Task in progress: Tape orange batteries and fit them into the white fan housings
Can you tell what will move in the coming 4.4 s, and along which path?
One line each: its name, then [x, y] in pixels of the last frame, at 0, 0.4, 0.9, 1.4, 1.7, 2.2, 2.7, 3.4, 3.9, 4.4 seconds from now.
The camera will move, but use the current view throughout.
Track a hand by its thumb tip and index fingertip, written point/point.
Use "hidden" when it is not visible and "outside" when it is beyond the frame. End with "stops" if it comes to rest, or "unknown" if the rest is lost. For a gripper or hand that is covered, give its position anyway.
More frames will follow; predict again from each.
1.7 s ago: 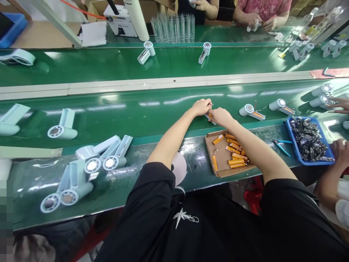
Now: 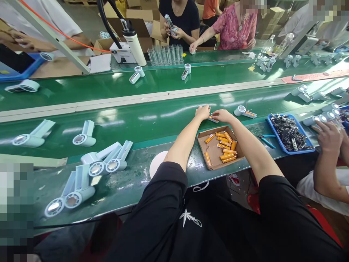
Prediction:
white foam tape roll: [162, 165] [162, 165] [162, 165] [162, 165] [162, 165] [165, 167] [154, 159] [179, 161] [184, 162] [185, 163]
pale blue-white fan housing: [210, 116] [213, 116] [214, 116] [217, 114] [218, 114] [234, 112] stops
orange battery: [214, 118] [215, 118] [217, 117] [220, 115] [223, 117] [240, 117] stops
orange battery: [208, 158] [208, 158] [208, 158] [208, 158] [208, 158] [208, 158] [208, 158] [208, 158] [209, 159] [216, 166]
left hand: [209, 109]/[209, 110] [211, 108]/[211, 110] [213, 107]/[213, 108] [215, 106]/[216, 108] [216, 108]/[213, 103] [161, 189]/[165, 171] [168, 172]/[158, 162] [178, 174]/[179, 164] [179, 176]/[183, 166] [179, 177]/[186, 166]
right hand: [212, 116]/[211, 114] [211, 115]/[210, 115] [214, 115]/[213, 116] [220, 111]/[218, 112] [229, 105]/[227, 105] [221, 168]/[220, 169] [185, 199]/[188, 203] [208, 157]/[203, 151] [207, 158]/[203, 154] [212, 160]/[213, 150]

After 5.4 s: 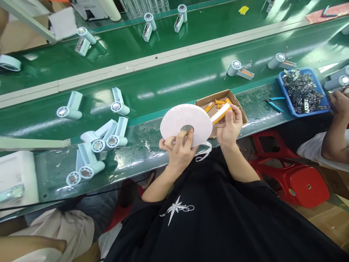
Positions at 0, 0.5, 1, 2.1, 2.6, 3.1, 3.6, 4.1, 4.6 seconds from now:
white foam tape roll: [187, 126] [177, 140] [176, 140] [176, 140] [176, 141] [177, 121] [173, 129] [176, 128] [176, 126]
pale blue-white fan housing: [117, 136] [117, 136] [147, 125] [174, 93] [174, 87] stops
orange battery: [221, 114] [256, 96] [242, 125] [177, 95] [180, 81] stops
orange battery: hidden hidden hidden hidden [208, 108] [208, 108] [207, 110] [203, 124] [206, 113]
left hand: [198, 142]/[191, 128] [181, 155]/[178, 141] [146, 132]/[150, 127] [177, 89]/[180, 88] [180, 134]/[182, 117] [176, 140]/[171, 125] [177, 146]/[172, 133] [174, 144]/[179, 133] [188, 141]/[180, 128]
right hand: [223, 111]/[224, 103] [256, 97]/[267, 87] [239, 124]/[250, 110] [179, 101]/[179, 97] [218, 113]/[214, 111] [190, 154]/[196, 156] [209, 111]/[203, 109] [199, 125]/[197, 117] [204, 114]/[205, 107]

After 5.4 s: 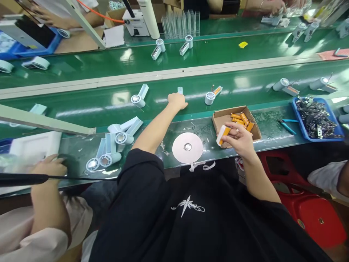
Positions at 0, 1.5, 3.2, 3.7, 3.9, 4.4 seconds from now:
white foam tape roll: [188, 147] [188, 147] hidden [194, 127] [191, 127] [186, 130]
pale blue-white fan housing: [180, 95] [195, 103] [214, 104] stops
orange battery: [224, 135] [202, 99] [224, 106] stops
left hand: [190, 106]/[184, 101] [194, 105]/[194, 104] unknown
right hand: [220, 137]/[223, 124] [202, 102]/[199, 96] unknown

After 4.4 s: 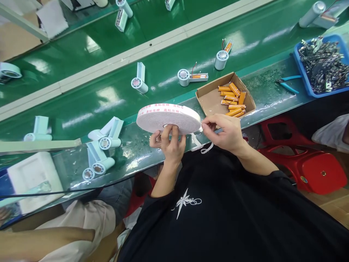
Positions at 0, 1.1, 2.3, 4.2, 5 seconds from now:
white foam tape roll: [168, 119] [169, 118] hidden [167, 132] [167, 135]
pale blue-white fan housing: [140, 80] [140, 80] [140, 80] [140, 80] [180, 74]
orange battery: hidden hidden [230, 114] [263, 95] [268, 113]
right hand: [203, 124]/[200, 128] [209, 129]/[209, 134] [229, 116]/[228, 113] [251, 96]/[251, 81] [265, 112]/[274, 98]

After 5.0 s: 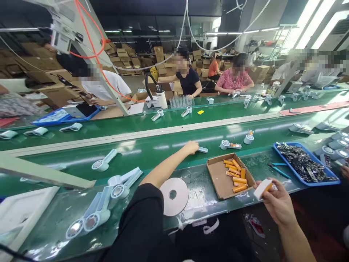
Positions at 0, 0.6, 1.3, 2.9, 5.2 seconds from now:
white foam tape roll: [173, 196] [173, 196] [173, 196] [193, 179] [176, 188]
pale blue-white fan housing: [198, 148] [200, 149] [200, 145] [226, 143] [226, 143]
pale blue-white fan housing: [105, 161] [105, 161] [105, 161] [105, 161] [140, 155]
orange battery: [264, 189] [202, 147] [204, 145] [235, 142] [235, 142]
orange battery: hidden hidden hidden [233, 165] [282, 198]
left hand: [203, 149]/[201, 146] [202, 146]/[202, 147] [203, 151]/[203, 144] [193, 197]/[192, 182] [150, 154]/[141, 153]
right hand: [259, 187]/[264, 177] [203, 152]/[200, 146] [213, 155]/[210, 151] [230, 161]/[231, 161] [274, 201]/[288, 202]

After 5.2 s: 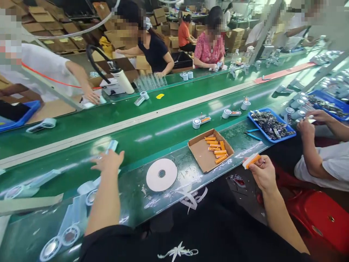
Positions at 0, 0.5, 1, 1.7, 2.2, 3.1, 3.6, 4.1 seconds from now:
white foam tape roll: [162, 174] [162, 174] [162, 174] [162, 174] [161, 175] [170, 158] [176, 161] [178, 164]
pale blue-white fan housing: [108, 151] [133, 145] [163, 137] [157, 136] [173, 136] stops
orange battery: [252, 162] [250, 160] [168, 134] [174, 136] [179, 137] stops
orange battery: hidden hidden hidden hidden hidden [211, 139] [209, 139] [204, 140]
right hand: [248, 164]/[260, 161] [227, 165]/[235, 152] [180, 138]/[182, 128] unknown

